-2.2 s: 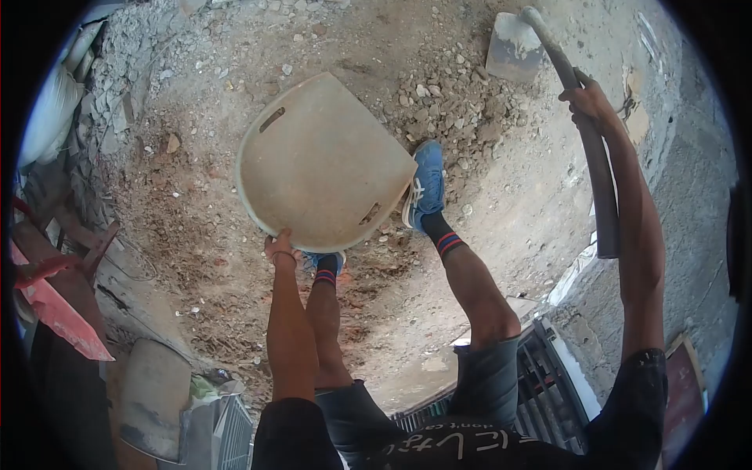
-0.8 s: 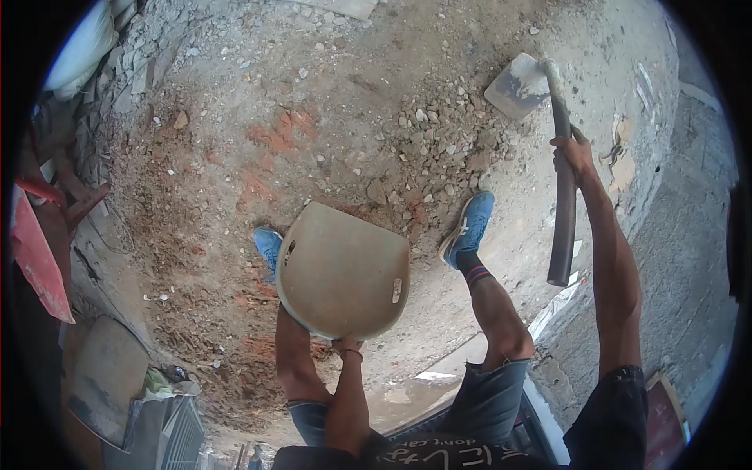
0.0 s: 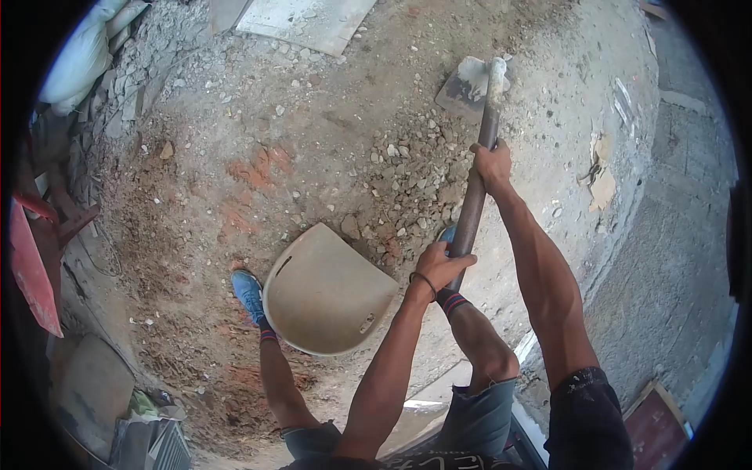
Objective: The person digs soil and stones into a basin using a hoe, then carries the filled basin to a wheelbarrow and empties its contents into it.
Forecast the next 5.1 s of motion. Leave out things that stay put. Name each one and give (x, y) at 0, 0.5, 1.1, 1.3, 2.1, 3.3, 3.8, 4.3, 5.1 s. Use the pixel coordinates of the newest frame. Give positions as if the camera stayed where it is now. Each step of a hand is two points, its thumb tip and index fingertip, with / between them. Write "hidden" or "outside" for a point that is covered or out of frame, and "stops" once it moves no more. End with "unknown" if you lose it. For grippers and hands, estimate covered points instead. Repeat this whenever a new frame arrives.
long-handled hoe: (484, 147) (505, 127) (451, 216) (431, 279) (521, 149) (444, 278) (444, 234) (420, 229) (389, 389)
left hand: (474, 253)/(466, 249) (507, 223)/(502, 220) (429, 353)/(425, 347) (414, 412)/(410, 411) (520, 248)/(514, 246) (434, 408)/(430, 405) (454, 383)/(448, 377) (495, 345)/(489, 339) outside
right hand: (475, 148)/(487, 145) (497, 118)/(512, 113) (436, 235)/(458, 220) (417, 296)/(442, 274) (512, 141)/(520, 132) (435, 288)/(459, 262) (433, 254)/(463, 207) (425, 249)/(430, 203) (378, 415)/(411, 377)

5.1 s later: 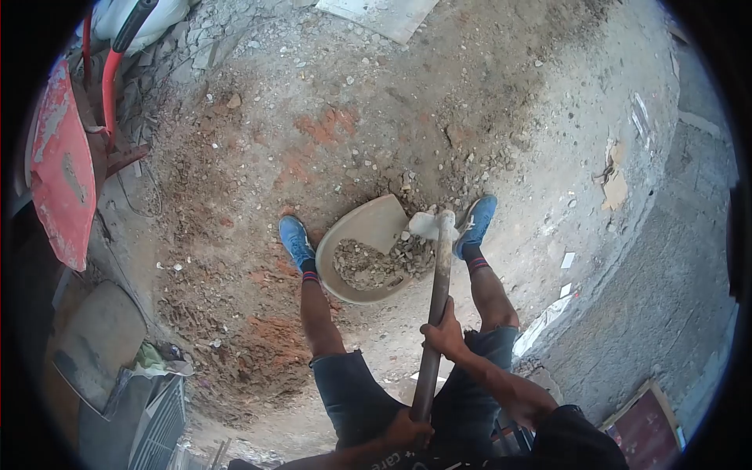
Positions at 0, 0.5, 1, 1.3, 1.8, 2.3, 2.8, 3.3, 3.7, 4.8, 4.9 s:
long-handled hoe: (438, 300) (500, 126) (505, 217) (481, 237) (471, 245) (429, 204) (451, 260) (483, 229) (438, 285) (361, 94) (360, 93)
left hand: (433, 426)/(431, 419) (518, 224)/(514, 225) (525, 310)/(520, 312) (510, 323)/(507, 323) (468, 381)/(462, 375) (480, 298)/(474, 295) (487, 343)/(483, 343) (530, 318)/(527, 320) (377, 424)/(373, 416) (369, 131)/(373, 135) (368, 127)/(371, 130)
right hand: (425, 328)/(454, 297) (496, 136)/(504, 116) (504, 230)/(508, 215) (478, 241)/(486, 228) (459, 278)/(475, 244) (431, 221)/(434, 201) (449, 273)/(458, 249) (474, 235)/(484, 212) (401, 326)/(422, 317) (423, 229)/(423, 230) (421, 232)/(421, 234)

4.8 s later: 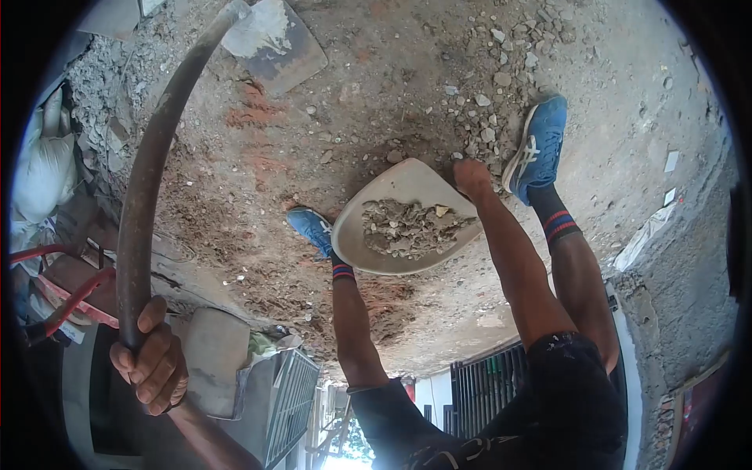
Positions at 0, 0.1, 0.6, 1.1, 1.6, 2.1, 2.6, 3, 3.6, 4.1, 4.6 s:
beige plastic scoop basin: (407, 220) (407, 220) (407, 220) (407, 220) (407, 220) (410, 222) (402, 233) (393, 380) outside outside outside
long-handled hoe: (159, 135) (158, 134) (146, 139) (144, 92) (168, 89) (168, 89) (168, 89) (168, 89) (168, 89) hidden hidden
left hand: (126, 352)/(142, 320) (121, 348)/(135, 315) (74, 320)/(87, 317) unknown
right hand: (459, 172)/(460, 171) (460, 174)/(462, 176) (447, 239)/(449, 210) (540, 346)/(554, 325) (447, 441)/(457, 433) (446, 283)/(457, 274) (458, 272)/(459, 270) (498, 436)/(495, 431) outside outside outside

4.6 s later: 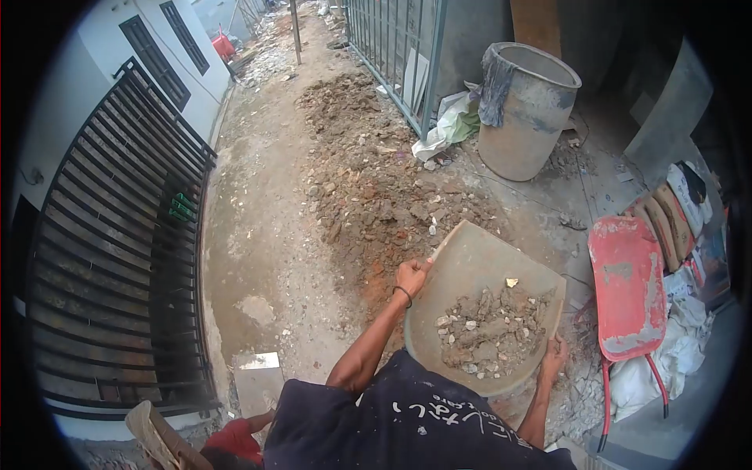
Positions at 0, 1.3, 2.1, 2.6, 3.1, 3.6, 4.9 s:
beige plastic scoop basin: (485, 309) (410, 154) (523, 291) (503, 264) (496, 289) (437, 285) (372, 389)
left hand: (429, 261)/(422, 275) (338, 123)/(340, 133) (386, 251)/(386, 255) (400, 348)/(401, 351) (378, 388)/(377, 386) (309, 388)/(310, 387) (239, 274)/(242, 275)
right hand: (553, 337)/(553, 335) (459, 129)/(460, 131) (547, 279)/(550, 281) (537, 271)/(532, 274) (507, 263)/(506, 264) (455, 271)/(454, 278) (342, 404)/(342, 403)

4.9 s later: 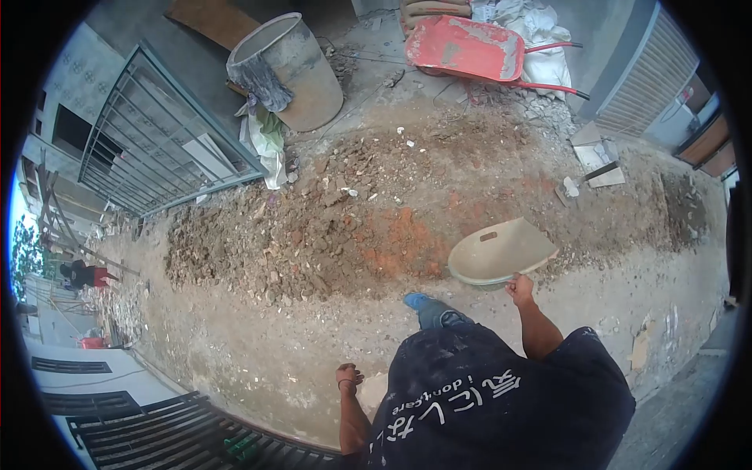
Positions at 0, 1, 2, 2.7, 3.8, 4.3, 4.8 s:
beige plastic scoop basin: (499, 253) (549, 367) (550, 346) (550, 350) (589, 252) (593, 271) (593, 271)
left hand: (353, 364)/(354, 363) (440, 376)/(440, 374) (462, 411)/(461, 409) (477, 390)/(475, 389) (521, 190)/(519, 192) (554, 158)/(536, 165) (533, 130)/(520, 129)
right hand: (513, 271)/(512, 274) (582, 389)/(580, 388) (592, 353)/(591, 355) (599, 351)/(600, 354) (638, 220)/(638, 225) (637, 155)/(634, 164) (602, 146)/(605, 151)

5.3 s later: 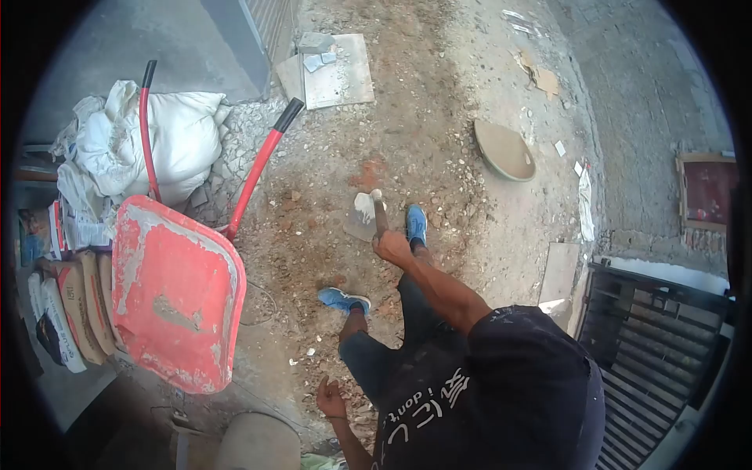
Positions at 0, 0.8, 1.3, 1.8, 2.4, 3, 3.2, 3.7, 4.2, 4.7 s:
long-handled hoe: (377, 214) (370, 251) (304, 202) (294, 305) (316, 221) (318, 285) (316, 284) (329, 357) (306, 291) (330, 350)
left hand: (337, 382)/(329, 372) (359, 303)/(350, 301) (283, 265)/(281, 267) (296, 367)/(293, 369) (294, 291)/(292, 292) (297, 349)/(296, 350) (299, 354)/(297, 355) (333, 426)/(330, 424) (288, 353)/(286, 353) (324, 423)/(322, 420)
right hand: (378, 240)/(385, 235) (351, 248)/(352, 252) (277, 204)/(284, 205) (272, 309)/(282, 303) (283, 231)/(289, 232) (291, 291)/(298, 293) (290, 294)/(296, 297) (309, 373)/(314, 365) (269, 300)/(275, 298) (298, 372)/(304, 363)

